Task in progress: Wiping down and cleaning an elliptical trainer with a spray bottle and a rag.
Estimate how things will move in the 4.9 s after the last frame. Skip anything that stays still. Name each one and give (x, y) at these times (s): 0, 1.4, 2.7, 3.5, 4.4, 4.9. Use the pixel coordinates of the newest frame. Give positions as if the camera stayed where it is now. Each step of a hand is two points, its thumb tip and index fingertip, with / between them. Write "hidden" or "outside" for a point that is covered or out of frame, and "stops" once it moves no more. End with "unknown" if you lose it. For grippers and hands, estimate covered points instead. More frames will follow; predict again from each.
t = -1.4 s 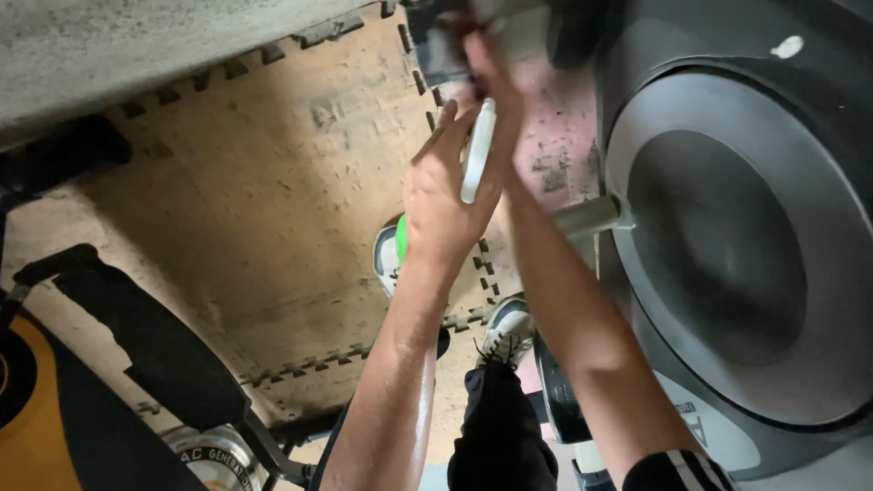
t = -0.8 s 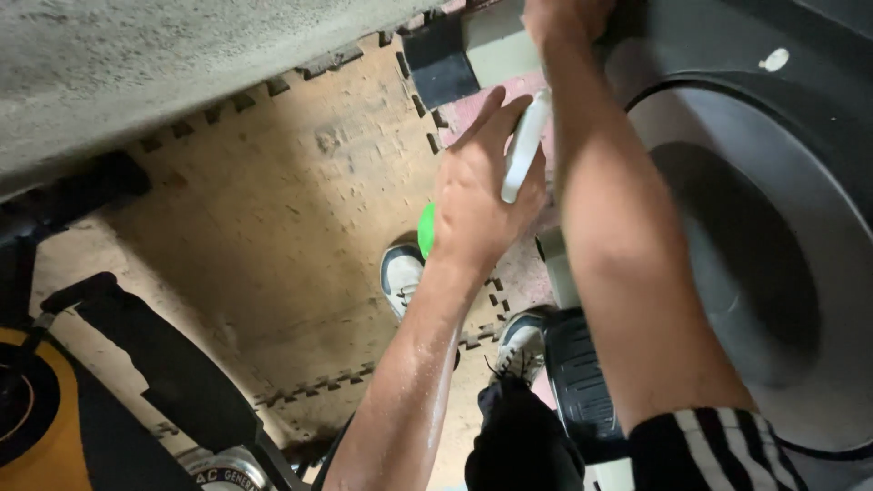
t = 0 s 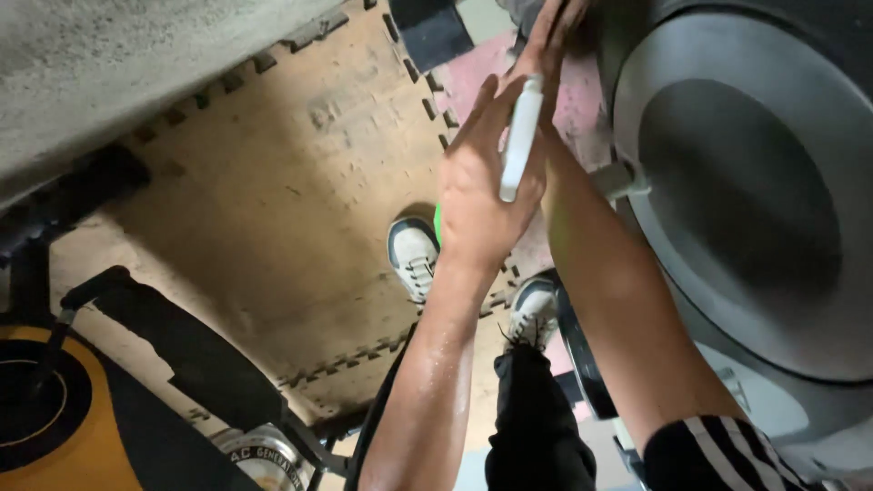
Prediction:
green spray bottle with white trigger head: (502, 170) (555, 306) (546, 317) (541, 328) outside outside
dark red and teal rag: (532, 16) (641, 11) (623, 59) (628, 35) (776, 32) (870, 356)
left hand: (529, 153)/(516, 82) (564, 252)/(545, 208) (563, 289)/(547, 232) (557, 289)/(542, 235) (738, 472)/(737, 407) outside/(744, 480)
right hand: (510, 36)/(510, 9) (677, 3)/outside (615, 56)/(591, 41) (604, 80)/(601, 45) (720, 112)/(698, 42) (802, 376)/(763, 303)

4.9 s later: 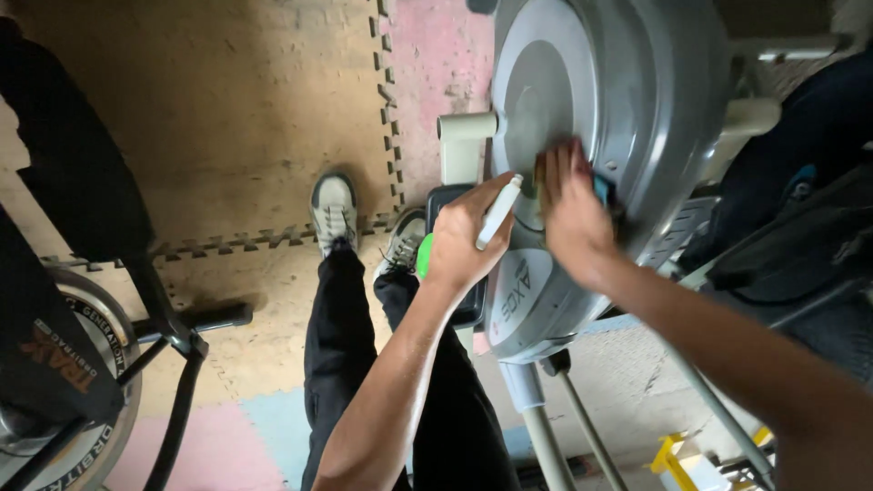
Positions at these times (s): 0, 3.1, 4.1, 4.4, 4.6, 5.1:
green spray bottle with white trigger head: (473, 232) (420, 224) (434, 257) (450, 263) (453, 268) (438, 265)
dark red and teal rag: (584, 184) (525, 93) (505, 166) (547, 150) (517, 192) (551, 164)
left hand: (505, 216)/(510, 174) (442, 206)/(442, 173) (454, 249)/(457, 216) (469, 252)/(469, 218) (474, 257)/(475, 224) (454, 247)/(454, 219)
right hand: (555, 198)/(546, 153) (506, 89)/(508, 62) (491, 192)/(494, 168) (523, 162)/(526, 128) (508, 218)/(505, 183) (525, 179)/(527, 148)

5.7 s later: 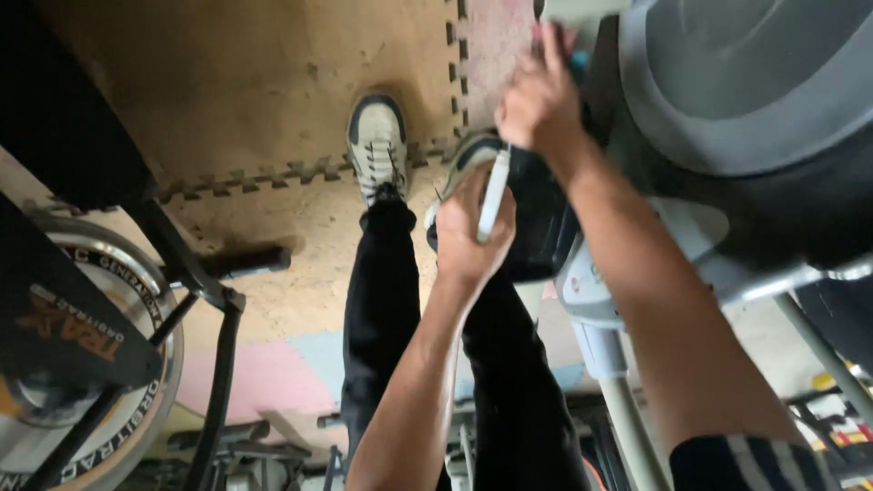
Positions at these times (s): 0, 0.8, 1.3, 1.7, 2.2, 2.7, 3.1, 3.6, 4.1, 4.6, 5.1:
green spray bottle with white trigger head: (483, 214) (483, 219) (473, 246) (475, 314) (468, 324) (493, 308) (515, 302) (515, 297) (500, 333) (559, 470) outside
dark red and teal rag: (559, 55) (534, 98) (525, 121) (509, 214) (516, 188) (548, 168) (577, 168) (565, 154) (576, 235) (555, 311) (618, 401)
left hand: (501, 195)/(493, 160) (509, 203)/(510, 163) (498, 230)/(501, 193) (499, 312)/(500, 272) (491, 308)/(489, 288) (519, 290)/(514, 273) (544, 286)/(540, 267) (545, 283)/(542, 264) (523, 325)/(528, 304) (604, 457)/(601, 427) outside
right hand: (516, 107)/(522, 92) (489, 143)/(490, 127) (485, 153)/(497, 153) (488, 237)/(489, 221) (482, 216)/(485, 206) (554, 168)/(555, 161) (572, 174)/(579, 177) (577, 127)/(571, 137) (564, 247)/(588, 223) (554, 319)/(565, 299) (616, 426)/(621, 384)

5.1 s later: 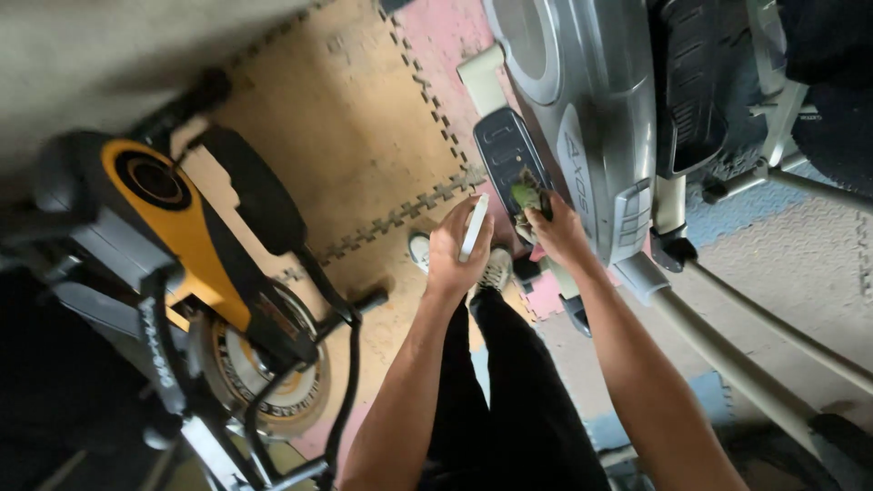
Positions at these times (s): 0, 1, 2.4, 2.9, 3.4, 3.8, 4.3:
green spray bottle with white trigger head: (468, 239) (617, 35) outside outside outside outside outside
dark red and teal rag: (529, 200) (678, 21) outside outside outside outside outside
left hand: (489, 218)/(479, 200) (635, 21)/outside outside outside outside outside outside
right hand: (528, 208)/(534, 198) (665, 33)/(684, 22) outside outside outside outside outside

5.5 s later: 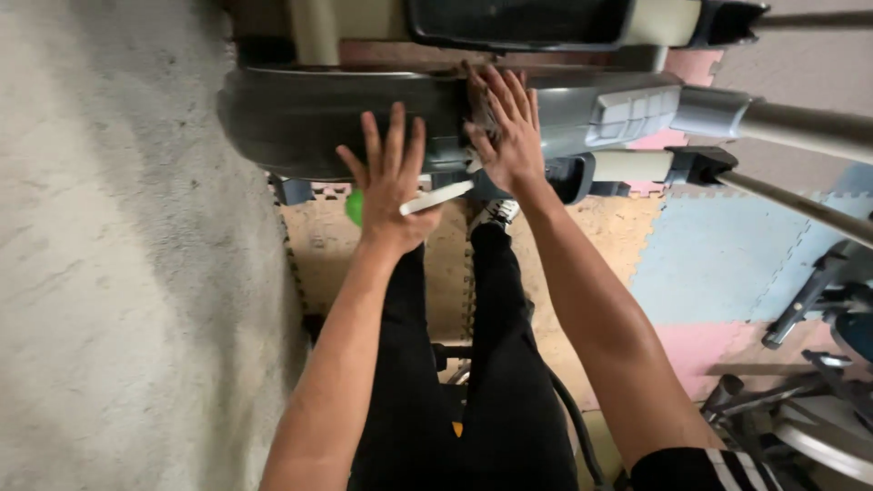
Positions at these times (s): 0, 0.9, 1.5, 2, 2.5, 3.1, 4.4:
green spray bottle with white trigger head: (405, 205) (584, 161) (615, 163) (659, 246) (644, 414) outside outside
dark red and teal rag: (484, 109) (643, 108) (646, 108) (651, 203) (712, 326) outside outside
left hand: (443, 193)/(416, 118) (605, 144)/(620, 114) (635, 145)/(649, 119) (696, 219)/(717, 193) (710, 392)/(730, 352) outside outside
right hand: (472, 121)/(486, 79) (622, 125)/(652, 83) (633, 113)/(665, 102) (645, 215)/(642, 186) (711, 347)/(736, 295) outside outside

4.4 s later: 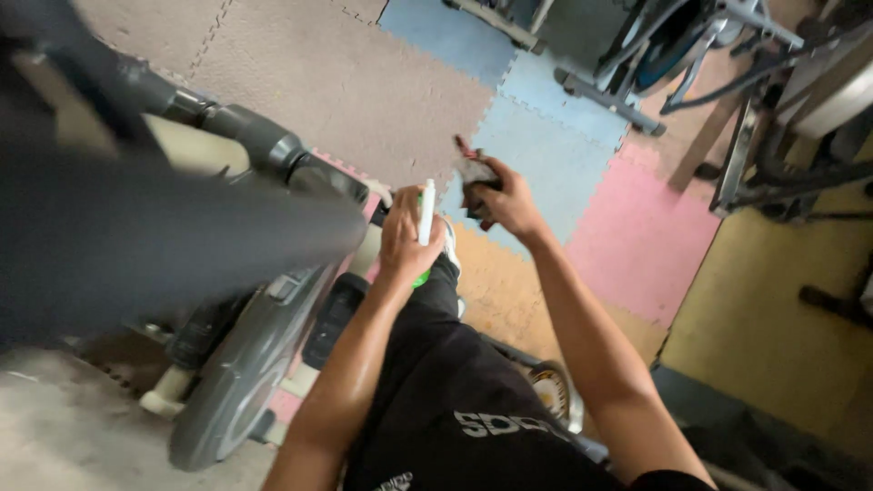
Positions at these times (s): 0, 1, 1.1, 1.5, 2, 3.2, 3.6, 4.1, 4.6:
green spray bottle with white trigger head: (423, 237) (354, 61) (354, 51) (369, 32) (313, 62) outside (371, 5) (389, 13) outside
dark red and teal rag: (476, 184) outside outside outside (259, 51) (288, 122) (299, 122) (248, 91) (298, 128)
left hand: (432, 215)/(425, 192) (341, 40)/(313, 30) (334, 31)/(307, 26) (338, 19)/(298, 24) (279, 58)/(251, 69) (330, 1)/(323, 39) (362, 13)/(349, 56) (377, 23)/(357, 58) (340, 6)/(326, 40)
right hand: (474, 189)/(470, 161) outside outside outside (262, 39)/(245, 59) (320, 99)/(314, 132) (322, 99)/(313, 134) (284, 90)/(242, 98) (321, 108)/(308, 140)

